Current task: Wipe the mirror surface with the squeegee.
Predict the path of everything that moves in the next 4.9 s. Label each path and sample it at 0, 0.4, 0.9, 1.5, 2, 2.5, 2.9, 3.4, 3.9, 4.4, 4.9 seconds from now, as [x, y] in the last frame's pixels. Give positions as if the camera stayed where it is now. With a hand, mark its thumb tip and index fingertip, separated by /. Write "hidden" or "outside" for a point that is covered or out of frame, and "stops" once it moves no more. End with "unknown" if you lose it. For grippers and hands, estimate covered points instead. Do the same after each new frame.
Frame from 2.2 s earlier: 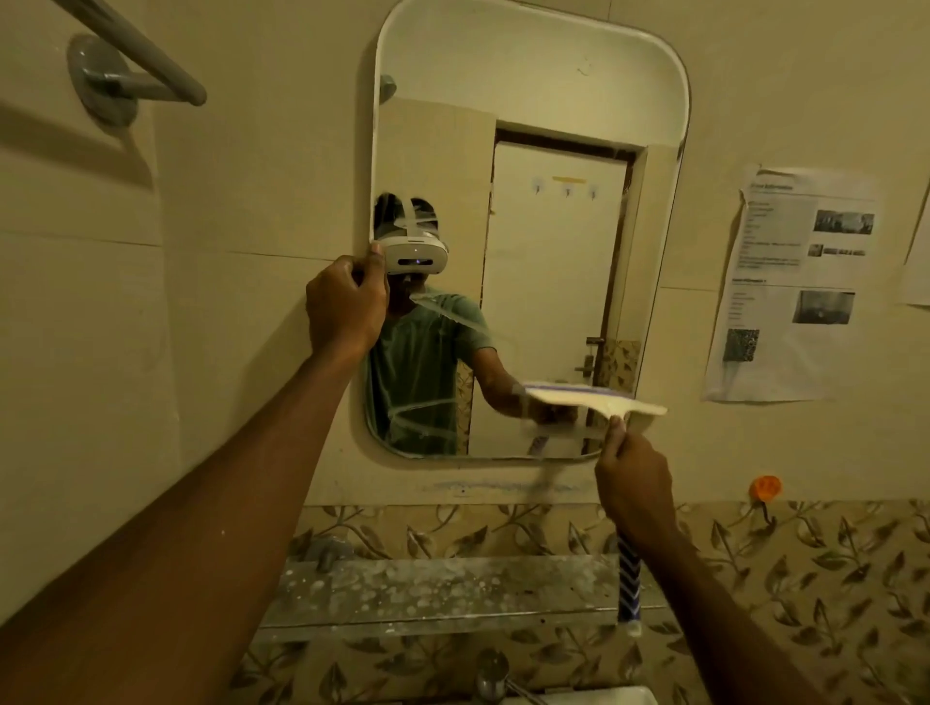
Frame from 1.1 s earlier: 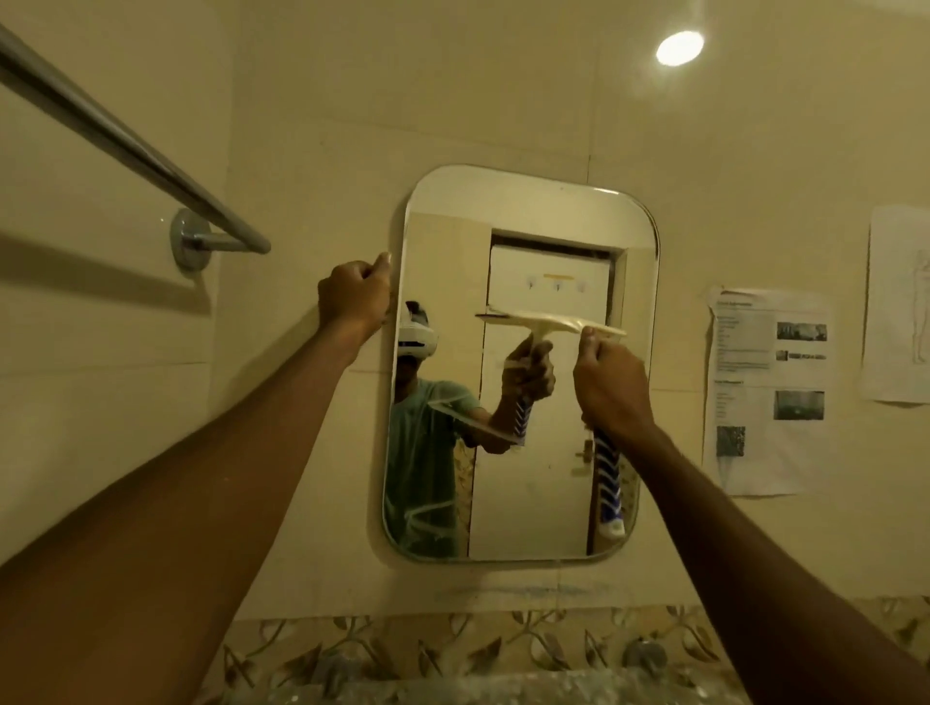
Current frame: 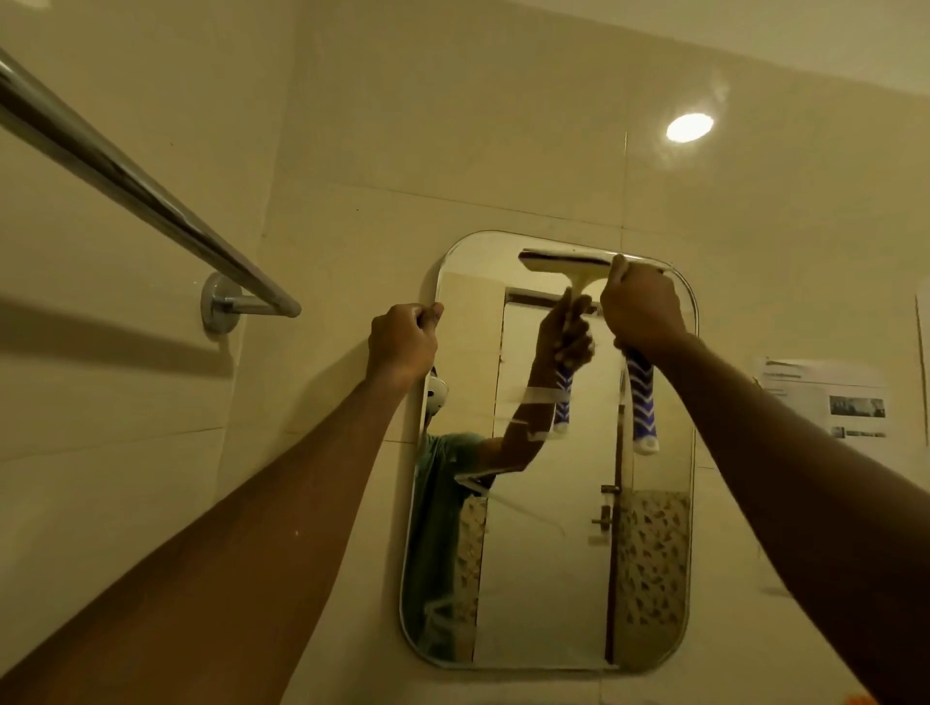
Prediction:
white squeegee with blue patterned handle: [628, 298] [628, 370] [622, 415] [614, 407] [636, 405] [561, 380] [548, 317] [616, 337] [643, 317] [593, 434] [575, 475]
left hand: [437, 300]/[431, 335] [437, 299]/[431, 337] [438, 299]/[430, 338] [436, 301]/[426, 342] [439, 301]/[430, 341] [415, 277]/[432, 327] [400, 276]/[438, 327] [420, 303]/[432, 346] [425, 307]/[435, 352] [418, 332]/[431, 367] [417, 346]/[428, 382]
right hand: [619, 251]/[606, 303] [611, 329]/[608, 380] [609, 380]/[604, 430] [604, 376]/[595, 423] [626, 370]/[619, 418] [545, 354]/[538, 393] [534, 283]/[526, 324] [607, 300]/[596, 342] [638, 272]/[622, 321] [584, 400]/[571, 444] [566, 450]/[549, 494]

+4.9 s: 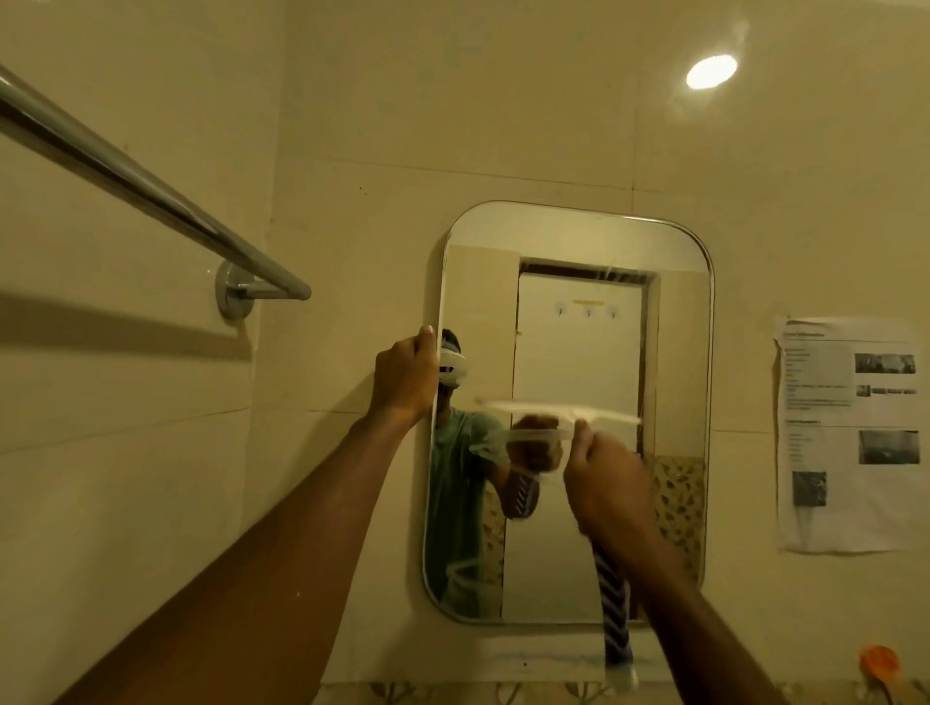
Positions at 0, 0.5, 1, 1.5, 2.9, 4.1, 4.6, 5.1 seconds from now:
white squeegee with blue patterned handle: [586, 442] [526, 452] [528, 461] [582, 475] [527, 574] [572, 513] [612, 317] [578, 501]
left hand: [426, 322]/[440, 357] [405, 316]/[442, 354] [412, 324]/[438, 357] [424, 355]/[436, 398] [410, 381]/[438, 416] [423, 380]/[433, 424] [434, 301]/[441, 331] [427, 338]/[436, 371]
right hand: [577, 418]/[560, 461] [510, 447]/[510, 469] [509, 457]/[508, 480] [579, 455]/[564, 498] [520, 560]/[506, 602] [566, 491]/[551, 534] [609, 274]/[596, 322] [573, 487]/[557, 530]

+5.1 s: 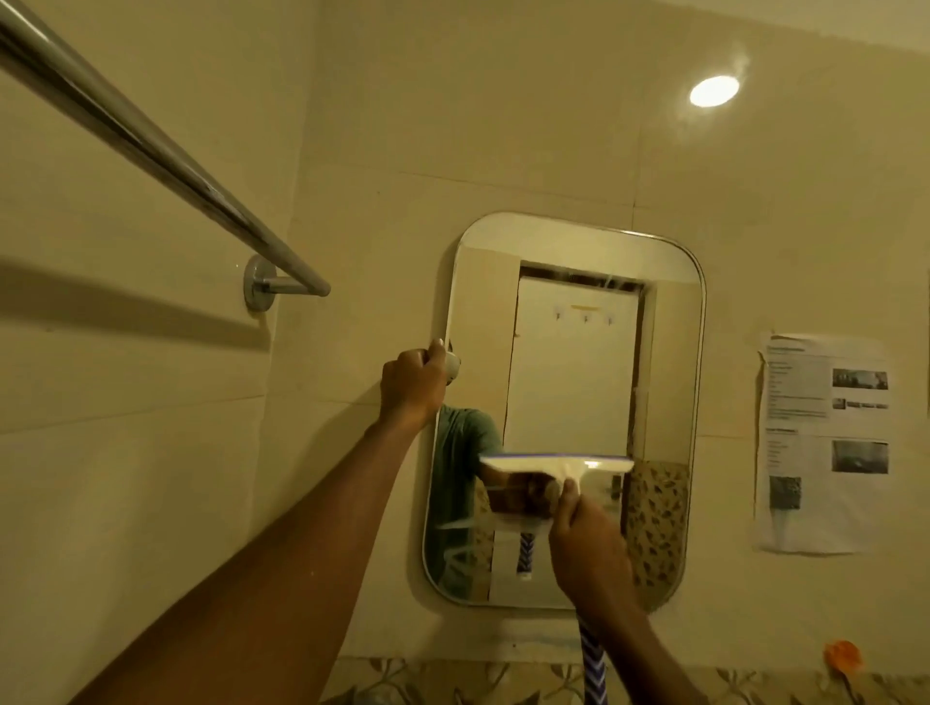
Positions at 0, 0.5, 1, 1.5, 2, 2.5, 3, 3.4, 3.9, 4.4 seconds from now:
white squeegee with blue patterned handle: [571, 494] [560, 484] [550, 422] [569, 475] [571, 555] [552, 601] [518, 612] [568, 586] [528, 480] [604, 516]
left hand: [435, 337]/[442, 368] [437, 383]/[437, 416] [411, 375]/[441, 419] [423, 387]/[439, 430] [427, 415]/[435, 456] [421, 450]/[430, 488] [411, 445]/[434, 473] [413, 458]/[429, 487] [389, 447]/[435, 483] [399, 457]/[435, 485]
right hand: [567, 481]/[550, 520] [559, 466]/[540, 495] [547, 391]/[530, 426] [567, 458]/[550, 486] [572, 537]/[553, 576] [552, 584]/[530, 616] [515, 600]/[499, 632] [566, 566]/[546, 601] [521, 458]/[505, 483] [602, 490]/[581, 530]

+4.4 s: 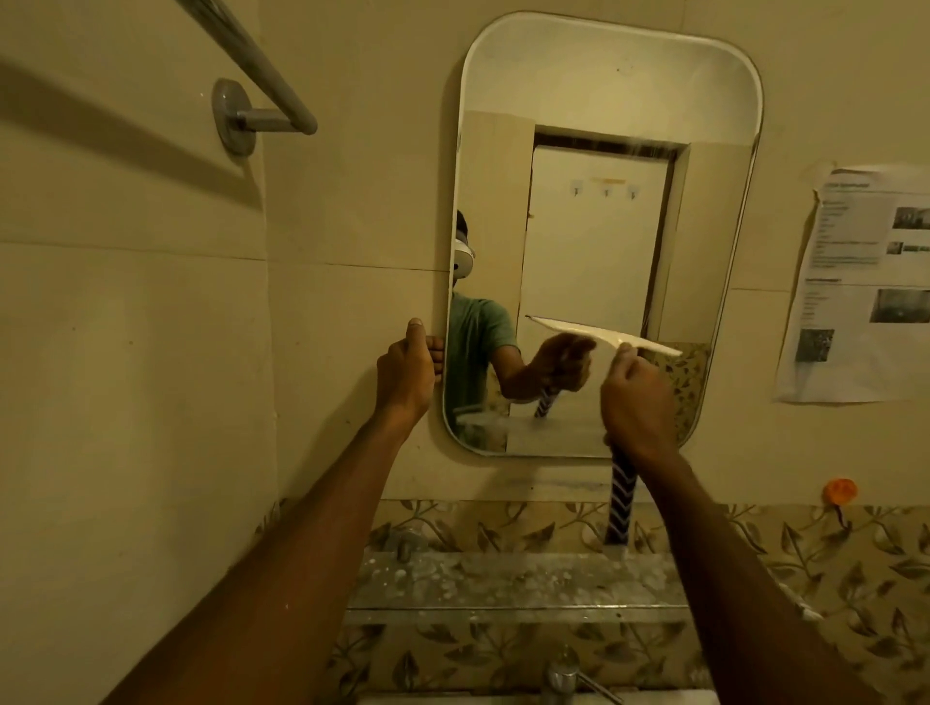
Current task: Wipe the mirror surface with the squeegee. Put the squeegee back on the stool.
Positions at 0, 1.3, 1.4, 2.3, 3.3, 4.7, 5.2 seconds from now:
white squeegee with blue patterned handle: [625, 366] [486, 462] [482, 456] [568, 470] [628, 479] [810, 576] outside
left hand: [412, 318]/[451, 347] [416, 323]/[451, 350] [418, 325]/[452, 351] [430, 336]/[460, 355] [437, 341]/[469, 358] [699, 535]/[660, 491] outside
right hand: [624, 341]/[601, 380] [467, 455]/[495, 473] [463, 449]/[496, 478] [568, 454]/[585, 486] [636, 460]/[647, 491] [800, 559]/[797, 595] outside

